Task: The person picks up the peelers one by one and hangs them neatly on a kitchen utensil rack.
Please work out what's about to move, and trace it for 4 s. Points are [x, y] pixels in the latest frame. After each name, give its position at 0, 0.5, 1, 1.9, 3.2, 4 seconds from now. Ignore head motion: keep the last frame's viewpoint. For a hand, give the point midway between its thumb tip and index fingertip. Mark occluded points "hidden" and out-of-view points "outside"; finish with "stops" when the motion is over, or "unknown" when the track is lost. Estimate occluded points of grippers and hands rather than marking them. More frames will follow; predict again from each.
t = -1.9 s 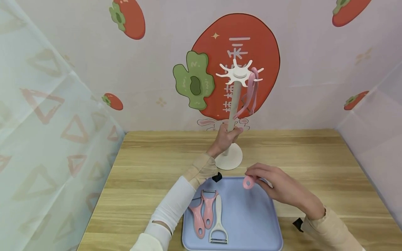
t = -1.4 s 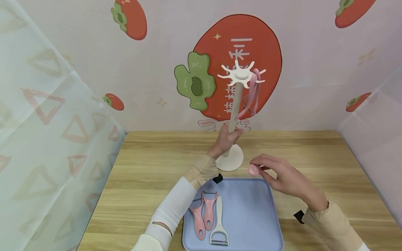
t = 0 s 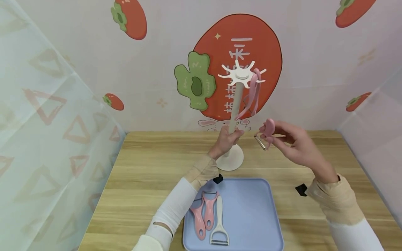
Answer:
pink peeler: [267, 132] [271, 120] [273, 105] [274, 82] [261, 71] [255, 75]
right hand: [264, 136] [269, 123] [271, 108] [273, 87] [259, 74] [252, 78]

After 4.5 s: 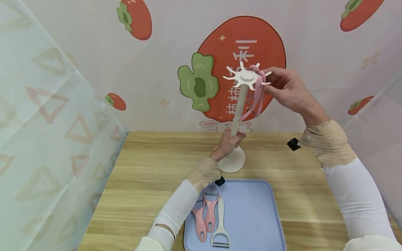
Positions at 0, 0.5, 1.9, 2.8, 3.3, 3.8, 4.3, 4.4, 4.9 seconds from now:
right hand: [255, 82] [255, 84] [253, 89] [254, 95] [244, 114] [227, 125] stops

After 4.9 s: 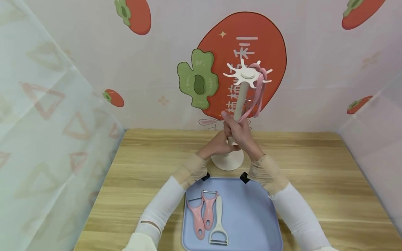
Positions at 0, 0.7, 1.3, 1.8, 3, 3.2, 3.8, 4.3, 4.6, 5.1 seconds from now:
pink peeler: [198, 218] [198, 218] [198, 218] [198, 218] [197, 221] [198, 221] [199, 213] [192, 179] [190, 160] [193, 136]
left hand: [237, 140] [220, 148] [206, 173] [201, 201] [198, 219] [197, 220] [192, 211] [189, 180] [190, 163] [190, 137]

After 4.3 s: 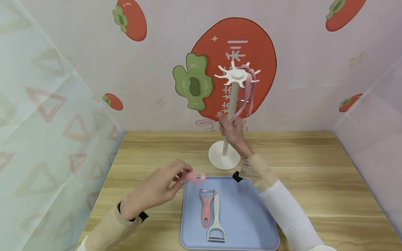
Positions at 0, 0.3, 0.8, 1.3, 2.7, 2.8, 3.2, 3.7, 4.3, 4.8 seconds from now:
pink peeler: [188, 176] [186, 158] [189, 135] [192, 123] [204, 93] [205, 90] [209, 85] [213, 83] [216, 84] [218, 86]
left hand: [186, 178] [186, 161] [186, 136] [188, 123] [201, 93] [201, 92] [205, 88] [210, 85] [213, 86] [214, 88]

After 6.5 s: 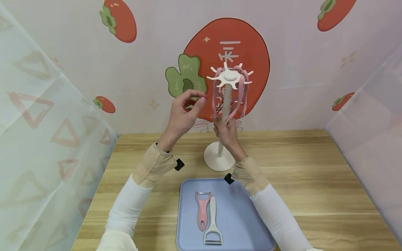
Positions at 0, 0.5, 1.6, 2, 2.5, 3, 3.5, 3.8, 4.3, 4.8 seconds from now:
left hand: [203, 98] [199, 127] [203, 179] [203, 191] [201, 201] [201, 207] [201, 209] [201, 210] [200, 211] [198, 211]

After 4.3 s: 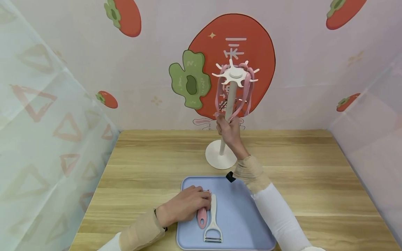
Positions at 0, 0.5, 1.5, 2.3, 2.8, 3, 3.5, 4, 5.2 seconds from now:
pink peeler: [202, 208] [201, 208] [203, 201] [206, 189] [207, 177] [206, 173] [204, 151] [204, 134] [201, 109]
left hand: [200, 209] [199, 209] [200, 202] [205, 193] [206, 182] [206, 177] [203, 153] [201, 138] [199, 109]

